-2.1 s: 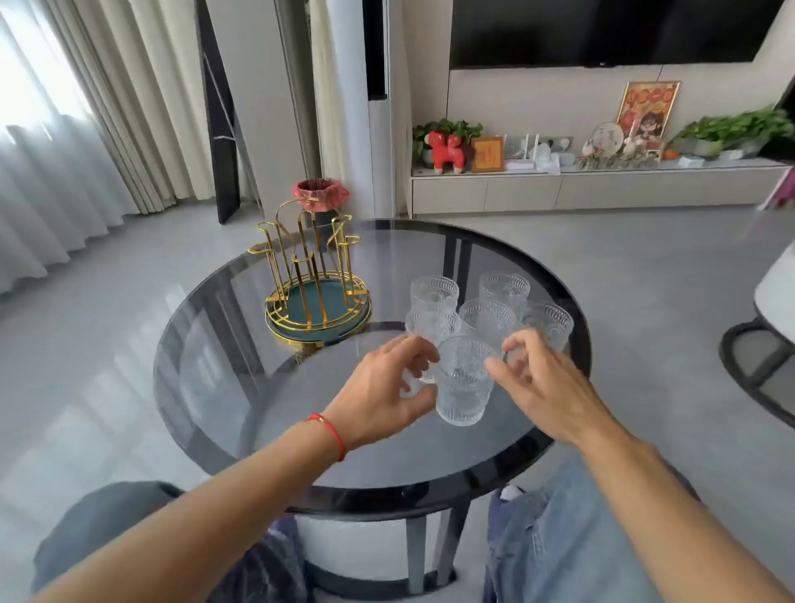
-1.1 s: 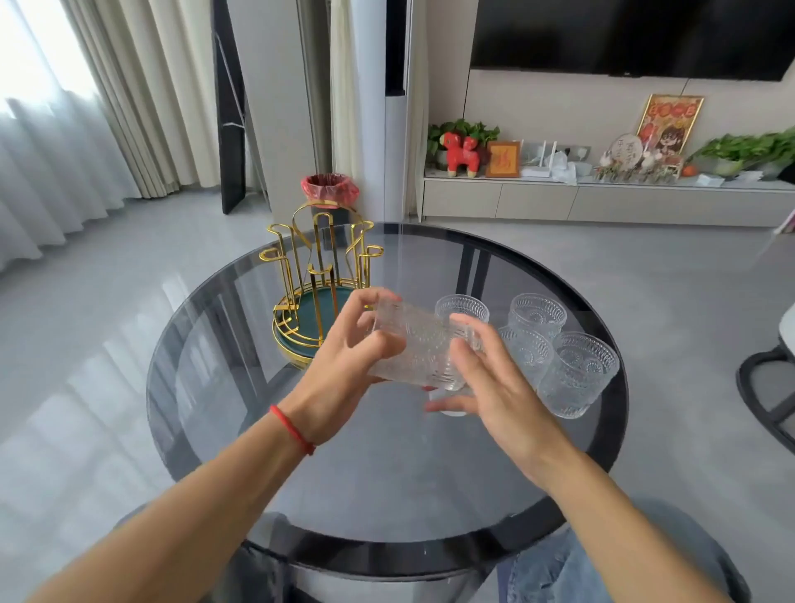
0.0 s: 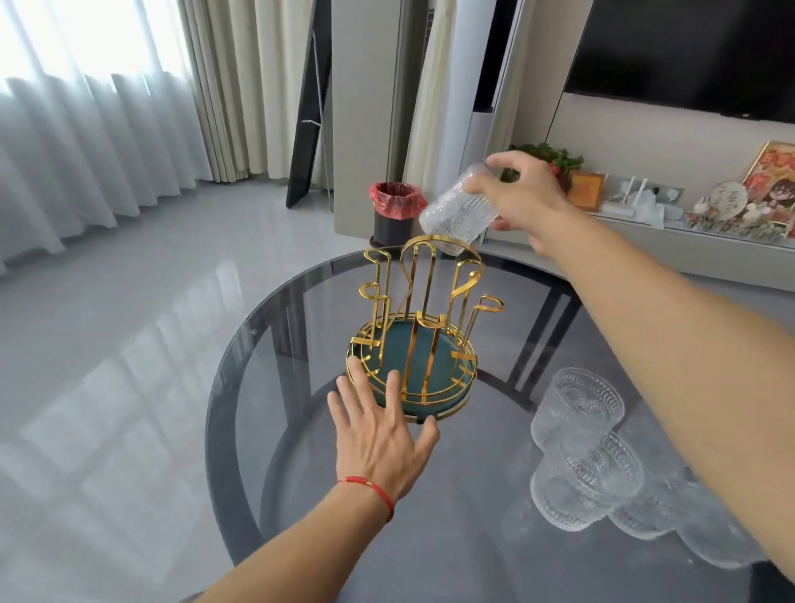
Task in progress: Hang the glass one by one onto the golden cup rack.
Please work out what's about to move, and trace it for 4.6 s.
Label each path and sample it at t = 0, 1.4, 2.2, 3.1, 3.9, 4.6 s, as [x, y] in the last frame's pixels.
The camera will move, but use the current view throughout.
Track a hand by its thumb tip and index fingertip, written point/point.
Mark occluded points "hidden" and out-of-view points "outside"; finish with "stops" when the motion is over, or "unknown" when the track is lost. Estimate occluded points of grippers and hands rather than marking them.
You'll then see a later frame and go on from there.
clear ribbed glass: [461, 211] [423, 276] stops
clear ribbed glass: [584, 480] [584, 480] [575, 468] [551, 348] [374, 229] [370, 282]
left hand: [432, 411]/[390, 369] [461, 425]/[444, 401] [596, 529]/[558, 404] [434, 446]/[432, 395] [421, 437]/[419, 394] [423, 428]/[419, 393]
right hand: [465, 178]/[483, 159] [579, 330]/[564, 321] [556, 515]/[576, 413] [590, 346]/[595, 303] [351, 194]/[375, 179] [367, 281]/[365, 237]

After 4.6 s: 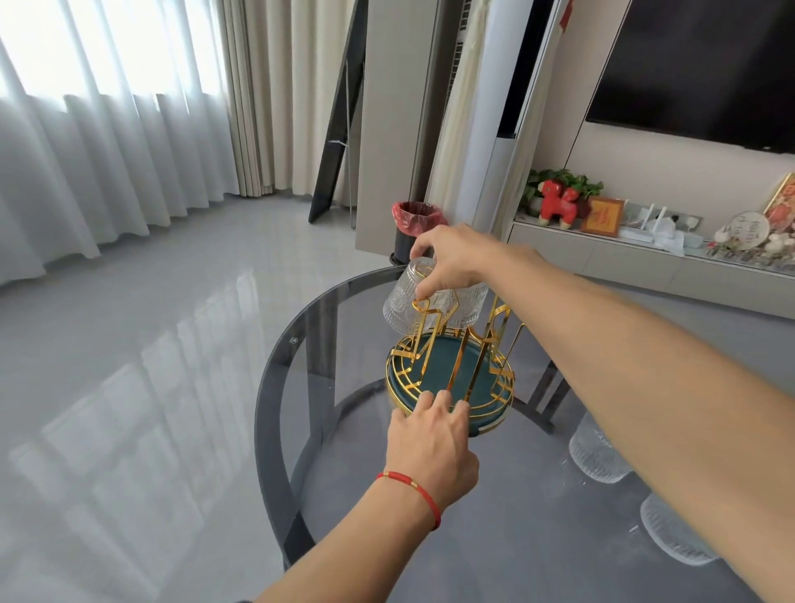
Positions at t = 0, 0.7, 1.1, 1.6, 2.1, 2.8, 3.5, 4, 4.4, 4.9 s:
clear ribbed glass: [601, 450] [601, 450] [601, 450] [582, 452] [558, 430] [590, 268] [516, 299] [510, 309] [516, 313] [516, 313]
left hand: [466, 441]/[461, 406] [494, 421]/[495, 405] [524, 436]/[531, 416] [627, 496]/[582, 405] [538, 412]/[530, 400] [507, 456]/[487, 427] [507, 459]/[484, 433] [509, 461]/[486, 430] [522, 454]/[489, 430] [579, 459]/[569, 435]
right hand: [413, 295]/[410, 253] [567, 326]/[551, 296] [593, 437]/[637, 383] [582, 508]/[575, 401] [593, 413]/[563, 401] [604, 243]/[641, 235] [521, 295]/[531, 249] [515, 318]/[502, 267] [527, 311]/[523, 273] [730, 424]/[720, 403]

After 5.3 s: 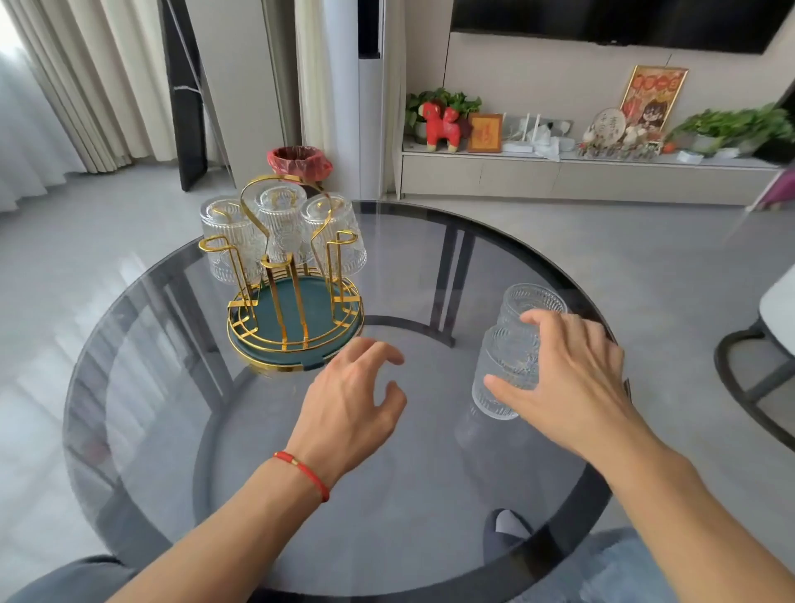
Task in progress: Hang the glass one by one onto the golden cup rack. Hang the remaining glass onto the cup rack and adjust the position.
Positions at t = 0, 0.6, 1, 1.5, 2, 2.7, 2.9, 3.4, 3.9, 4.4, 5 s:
clear ribbed glass: [506, 372] [430, 379] [369, 338] [393, 279] [210, 221] [231, 278] stops
clear ribbed glass: [539, 379] [539, 379] [539, 379] [539, 379] [539, 379] [539, 379] [539, 379] [539, 379] [566, 376] [472, 401] [346, 322]
left hand: [395, 380]/[400, 358] [439, 429]/[423, 328] [384, 339]/[332, 306] [338, 370]/[321, 321] [325, 395]/[310, 358] [321, 389]/[309, 362] [319, 386]/[314, 349] [357, 356]/[369, 319] [415, 403]/[425, 356] [471, 447]/[454, 349] [383, 330]/[338, 298]
right hand: [486, 382]/[523, 322] [418, 421]/[430, 328] [409, 337]/[389, 327] [396, 287]/[419, 238] [182, 212]/[198, 144] [205, 267]/[236, 224] [211, 266]/[233, 224] [372, 290]/[364, 292] [533, 371]/[578, 317] [444, 432]/[460, 329] [402, 311]/[385, 312]

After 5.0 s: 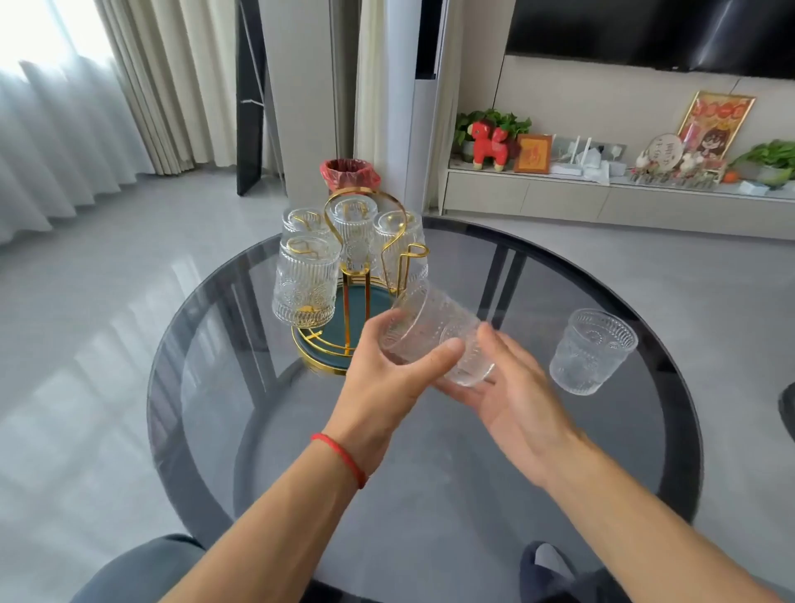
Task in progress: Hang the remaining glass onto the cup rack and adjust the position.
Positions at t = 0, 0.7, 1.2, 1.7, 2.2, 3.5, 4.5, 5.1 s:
clear ribbed glass: [436, 334] [410, 247] [399, 281] [410, 290] stops
clear ribbed glass: [591, 352] [591, 352] [591, 352] [591, 352] [580, 351] [374, 256] [356, 301] [358, 299]
left hand: [464, 345]/[412, 310] [412, 386]/[394, 363] [410, 390]/[395, 363] [450, 375]/[462, 343] [459, 403]/[466, 361] [415, 415]/[387, 366] [402, 415]/[380, 387] [434, 400]/[421, 358]
right hand: [476, 328]/[454, 327] [406, 235]/[443, 191] [386, 278]/[419, 229] [509, 357]/[509, 319] [553, 351]/[614, 297] [361, 258]/[393, 187] [332, 283]/[351, 250] [438, 298]/[432, 256]

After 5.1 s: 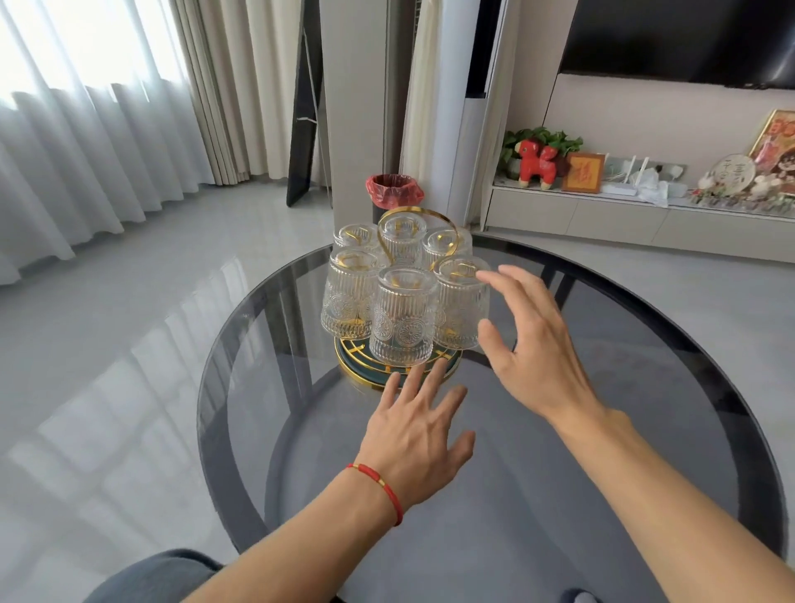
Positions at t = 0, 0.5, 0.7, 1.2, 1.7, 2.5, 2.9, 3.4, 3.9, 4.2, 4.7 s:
left hand: [474, 426]/[462, 380] [454, 427]/[450, 395] [453, 428]/[443, 403] [449, 428]/[440, 402] [450, 428]/[441, 402] [448, 429]/[439, 409] stops
right hand: [485, 320]/[481, 276] [466, 310]/[452, 272] [483, 302]/[464, 273] [485, 305]/[463, 267] [490, 297]/[473, 273] [471, 225]/[439, 235] [476, 221]/[447, 241] [473, 215]/[453, 232] [477, 209]/[455, 233] [475, 206]/[455, 234] [438, 167]/[416, 209]

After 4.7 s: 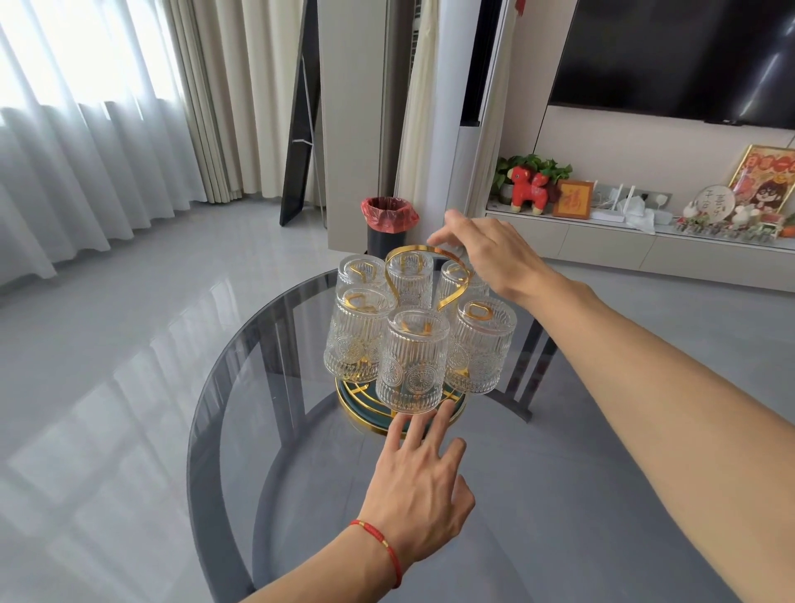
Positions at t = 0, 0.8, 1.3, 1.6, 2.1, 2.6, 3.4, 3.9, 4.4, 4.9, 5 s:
right hand: [451, 207]/[426, 246] [404, 196]/[397, 260] [397, 202]/[399, 257] [395, 200]/[400, 254] [386, 178]/[379, 245] [342, 200]/[357, 277] [331, 209]/[350, 271] [331, 215]/[349, 272] [329, 220]/[349, 272] [380, 282]/[372, 276] [372, 330]/[363, 291]

